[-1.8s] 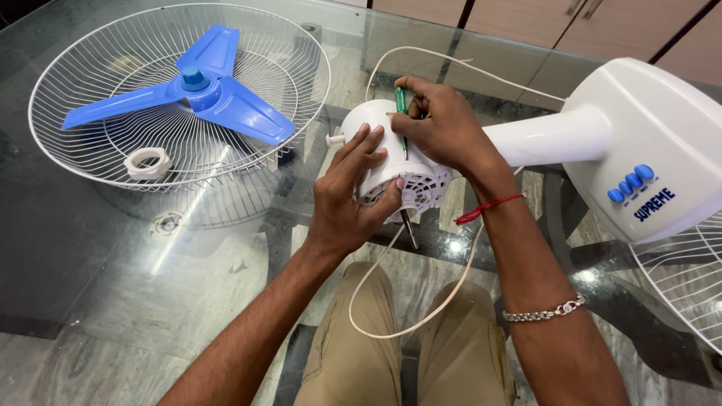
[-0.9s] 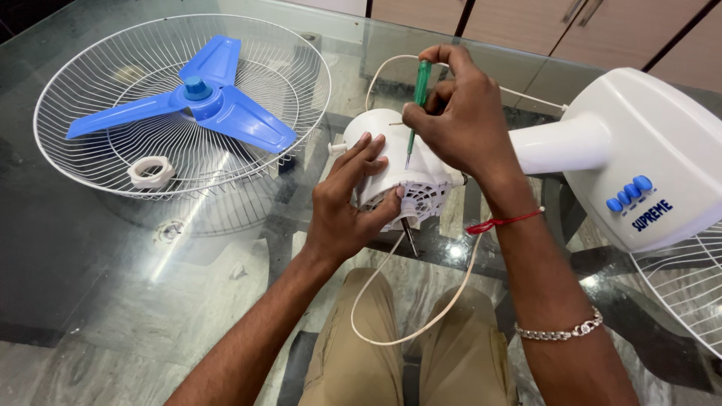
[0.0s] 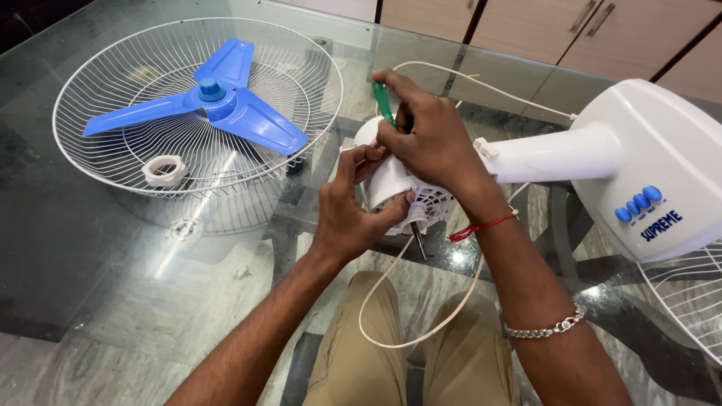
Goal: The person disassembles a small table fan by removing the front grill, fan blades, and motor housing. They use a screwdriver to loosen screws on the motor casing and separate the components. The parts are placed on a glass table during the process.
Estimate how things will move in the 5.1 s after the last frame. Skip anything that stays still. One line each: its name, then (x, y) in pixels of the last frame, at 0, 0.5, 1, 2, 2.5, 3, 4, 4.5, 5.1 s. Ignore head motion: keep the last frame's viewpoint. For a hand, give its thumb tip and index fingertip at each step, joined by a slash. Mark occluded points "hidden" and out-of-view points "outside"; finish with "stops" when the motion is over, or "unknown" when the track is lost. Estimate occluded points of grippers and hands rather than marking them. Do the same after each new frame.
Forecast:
green-handled screwdriver: (390, 122) (377, 132) (387, 129) (400, 134) (395, 132) (377, 130) (396, 133) (396, 131) (513, 70)
left hand: (409, 197)/(375, 153) (410, 196)/(373, 149) (410, 198)/(369, 153) (411, 201)/(372, 155) (412, 199)/(370, 151) (415, 202)/(351, 140) (415, 203)/(357, 143) (416, 204)/(358, 146) (412, 205)/(374, 148)
right hand: (383, 128)/(377, 71) (369, 135)/(356, 95) (379, 119)/(370, 91) (388, 125)/(392, 98) (384, 127)/(382, 100) (367, 130)/(361, 100) (384, 127)/(385, 99) (386, 125)/(386, 92) (513, 54)/(549, 8)

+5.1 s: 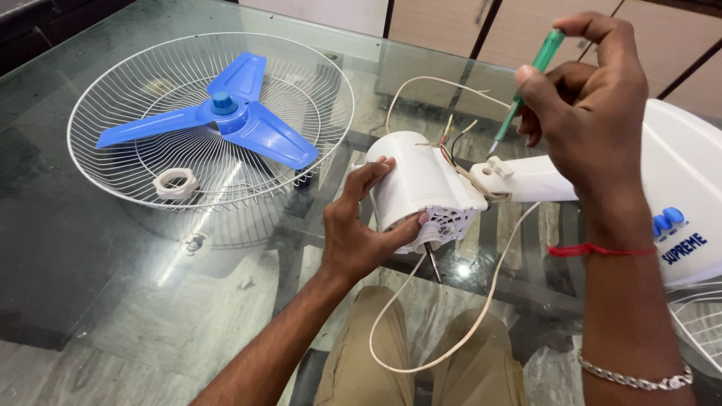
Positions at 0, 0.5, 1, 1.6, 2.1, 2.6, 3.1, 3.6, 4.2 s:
green-handled screwdriver: (526, 90) (484, 155) (490, 149) (484, 143) (491, 136) (554, 164) (541, 155) (566, 129) (570, 105)
white table fan body with motor and base: (548, 179) (580, 170) (572, 175) (571, 175) (568, 175) (556, 182) (563, 173) (574, 147) (562, 110)
left hand: (421, 221)/(385, 164) (410, 218)/(414, 186) (441, 218)/(417, 166) (447, 214)/(426, 161) (446, 214)/(423, 162) (387, 233)/(340, 153) (399, 222)/(381, 217) (372, 141)/(365, 161) outside
right hand: (526, 75)/(562, 31) (475, 160)/(508, 110) (475, 149)/(516, 98) (469, 152)/(509, 78) (477, 152)/(507, 72) (521, 219)/(511, 150) (503, 195)/(505, 158) (506, 157)/(533, 116) (501, 137)/(550, 91)

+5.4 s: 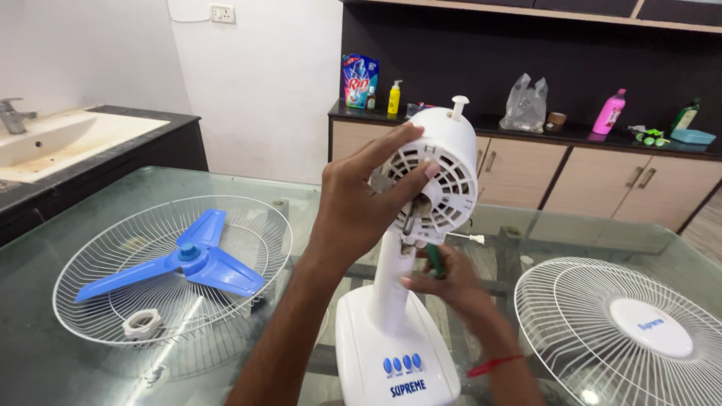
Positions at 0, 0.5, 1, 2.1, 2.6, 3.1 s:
green-handled screwdriver: (435, 262) (604, 218) (572, 224) (531, 221) (532, 225) (494, 235)
white table fan body with motor and base: (395, 265) (406, 277) (411, 277) (403, 281) (397, 282) (391, 273)
left hand: (434, 172)/(418, 126) (412, 243)/(390, 192) (447, 267)/(409, 215) (425, 281)/(411, 240) (423, 265)/(359, 177) (426, 243)/(351, 164)
right hand: (406, 282)/(408, 252) (583, 220)/(577, 193) (597, 222)/(585, 208) (571, 219)/(540, 207) (574, 223)/(538, 212) (523, 234)/(502, 225)

